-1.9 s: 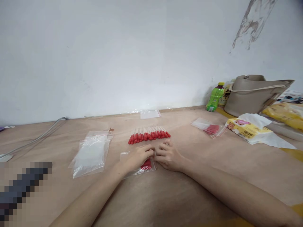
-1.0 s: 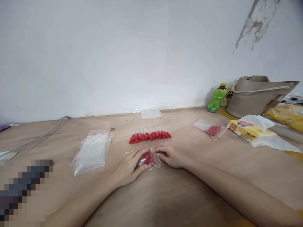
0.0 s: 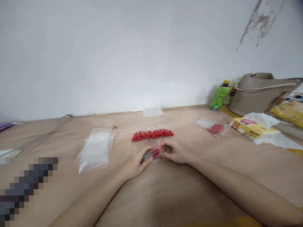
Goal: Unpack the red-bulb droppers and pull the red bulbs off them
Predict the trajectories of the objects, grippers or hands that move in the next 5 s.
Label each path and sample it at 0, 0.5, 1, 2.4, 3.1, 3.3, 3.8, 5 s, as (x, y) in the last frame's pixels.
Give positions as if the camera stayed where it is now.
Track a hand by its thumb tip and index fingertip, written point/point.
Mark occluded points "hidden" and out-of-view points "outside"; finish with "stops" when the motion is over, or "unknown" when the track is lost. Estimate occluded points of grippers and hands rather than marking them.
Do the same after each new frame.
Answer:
bunch of red-bulb droppers: (158, 150) (167, 144) (185, 116) (175, 131) (174, 132) (174, 132) (174, 132) hidden
bunch of red-bulb droppers: hidden hidden hidden hidden hidden hidden (157, 158) (176, 125)
right hand: (160, 155)/(159, 151) (167, 146)/(165, 144) (187, 120)/(186, 117) (173, 131)/(172, 129) (176, 129)/(175, 130) (166, 148)/(166, 149) (160, 166)/(160, 158) (180, 129)/(176, 126)

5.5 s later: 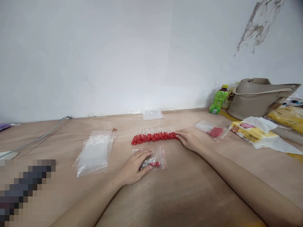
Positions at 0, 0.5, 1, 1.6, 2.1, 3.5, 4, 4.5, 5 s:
clear zip bag: (152, 160) (153, 159) (151, 160) (148, 164) (149, 168) hidden (85, 174) stops
clear zip bag: (212, 130) (212, 130) (212, 130) (212, 130) (212, 130) (178, 122) (149, 164) (151, 161) (149, 163)
red-bulb dropper: hidden hidden (156, 164) (186, 126) (173, 133) hidden hidden hidden hidden
left hand: (151, 167)/(154, 153) (151, 166)/(153, 152) (151, 168)/(153, 152) (149, 167)/(150, 155) (154, 175)/(161, 161) unknown
right hand: (177, 136)/(173, 133) (179, 132)/(177, 131) (157, 168)/(159, 167) (189, 127)/(189, 125) (171, 134)/(173, 133) (182, 130)/(176, 130) (155, 161)/(155, 160) (164, 158)/(163, 157) (162, 160)/(161, 162)

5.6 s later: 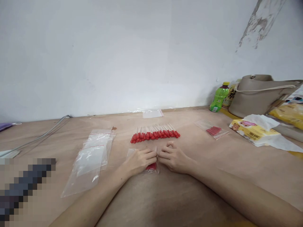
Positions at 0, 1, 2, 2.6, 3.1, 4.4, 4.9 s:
bunch of red-bulb droppers: hidden (152, 157) (164, 149) (181, 125) (178, 132) stops
left hand: (155, 160)/(153, 162) (148, 169)/(148, 151) (146, 168)/(149, 151) stops
right hand: (162, 157)/(162, 161) (156, 158)/(155, 157) (168, 146)/(166, 144) (185, 127)/(181, 124) (178, 135)/(175, 132) (181, 131)/(181, 131) (156, 175)/(156, 166)

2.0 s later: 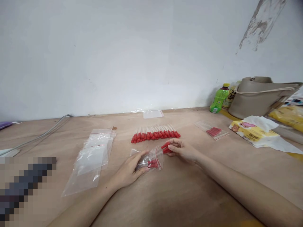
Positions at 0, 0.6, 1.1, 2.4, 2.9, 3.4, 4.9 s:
clear zip bag: (149, 161) (149, 161) (149, 160) (149, 160) (147, 163) (148, 162) (140, 170)
bunch of red-bulb droppers: (165, 149) (182, 125) (178, 133) (181, 133) (180, 134) (180, 134) hidden
bunch of red-bulb droppers: (151, 164) (152, 164) (151, 163) (151, 163) (151, 165) (162, 158) hidden
left hand: (147, 168)/(149, 151) (147, 168)/(149, 151) (147, 168)/(149, 151) (147, 168)/(149, 151) (149, 169)/(150, 153) (147, 172)/(150, 154) (140, 157)/(135, 156)
right hand: (169, 146)/(167, 144) (185, 127)/(181, 124) (179, 136)/(175, 132) (181, 131)/(181, 132) (156, 175)/(156, 166) (163, 159)/(162, 156) (202, 130)/(206, 127)

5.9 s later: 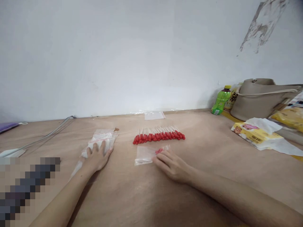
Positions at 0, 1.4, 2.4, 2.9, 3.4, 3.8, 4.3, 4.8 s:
clear zip bag: (151, 154) (149, 161) (148, 165) (147, 165) (150, 161) stops
bunch of red-bulb droppers: hidden hidden hidden hidden hidden (154, 155) (162, 150) (173, 145)
left hand: (111, 148)/(104, 142) (158, 163)/(162, 153) (158, 161)/(159, 161) (154, 157)/(154, 158) (150, 161)/(152, 150) (149, 164)/(150, 151) (150, 165)/(152, 154) (149, 166)/(150, 154)
right hand: (160, 165)/(153, 161) (166, 159)/(165, 161) (164, 160)/(162, 162) (163, 160)/(162, 163) (159, 156)/(157, 158) (157, 158)/(155, 155) (162, 152)/(163, 150) (177, 144)/(176, 141)

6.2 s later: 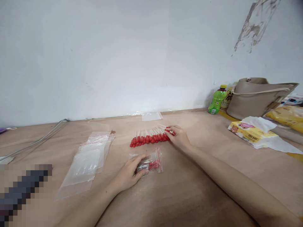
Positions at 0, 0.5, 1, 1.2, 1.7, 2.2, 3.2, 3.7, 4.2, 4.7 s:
clear zip bag: (149, 163) (149, 163) (149, 164) (150, 164) (148, 167) (148, 168) (144, 171) (141, 172) (141, 175) (82, 170)
bunch of red-bulb droppers: (152, 165) (152, 165) (152, 166) (153, 166) (153, 170) (167, 153) (155, 135) hidden hidden hidden
left hand: (147, 169)/(149, 157) (147, 169)/(148, 156) (147, 170)/(149, 157) (147, 172)/(149, 157) (147, 176)/(151, 157) (146, 180)/(154, 165) unknown
right hand: (167, 131)/(166, 132) (166, 132)/(161, 128) (162, 137)/(160, 136) (165, 151)/(164, 152) (157, 173)/(157, 168) (170, 151)/(167, 148) (155, 138)/(151, 136) (164, 183)/(155, 169) (163, 183)/(153, 166) (163, 177)/(155, 164)

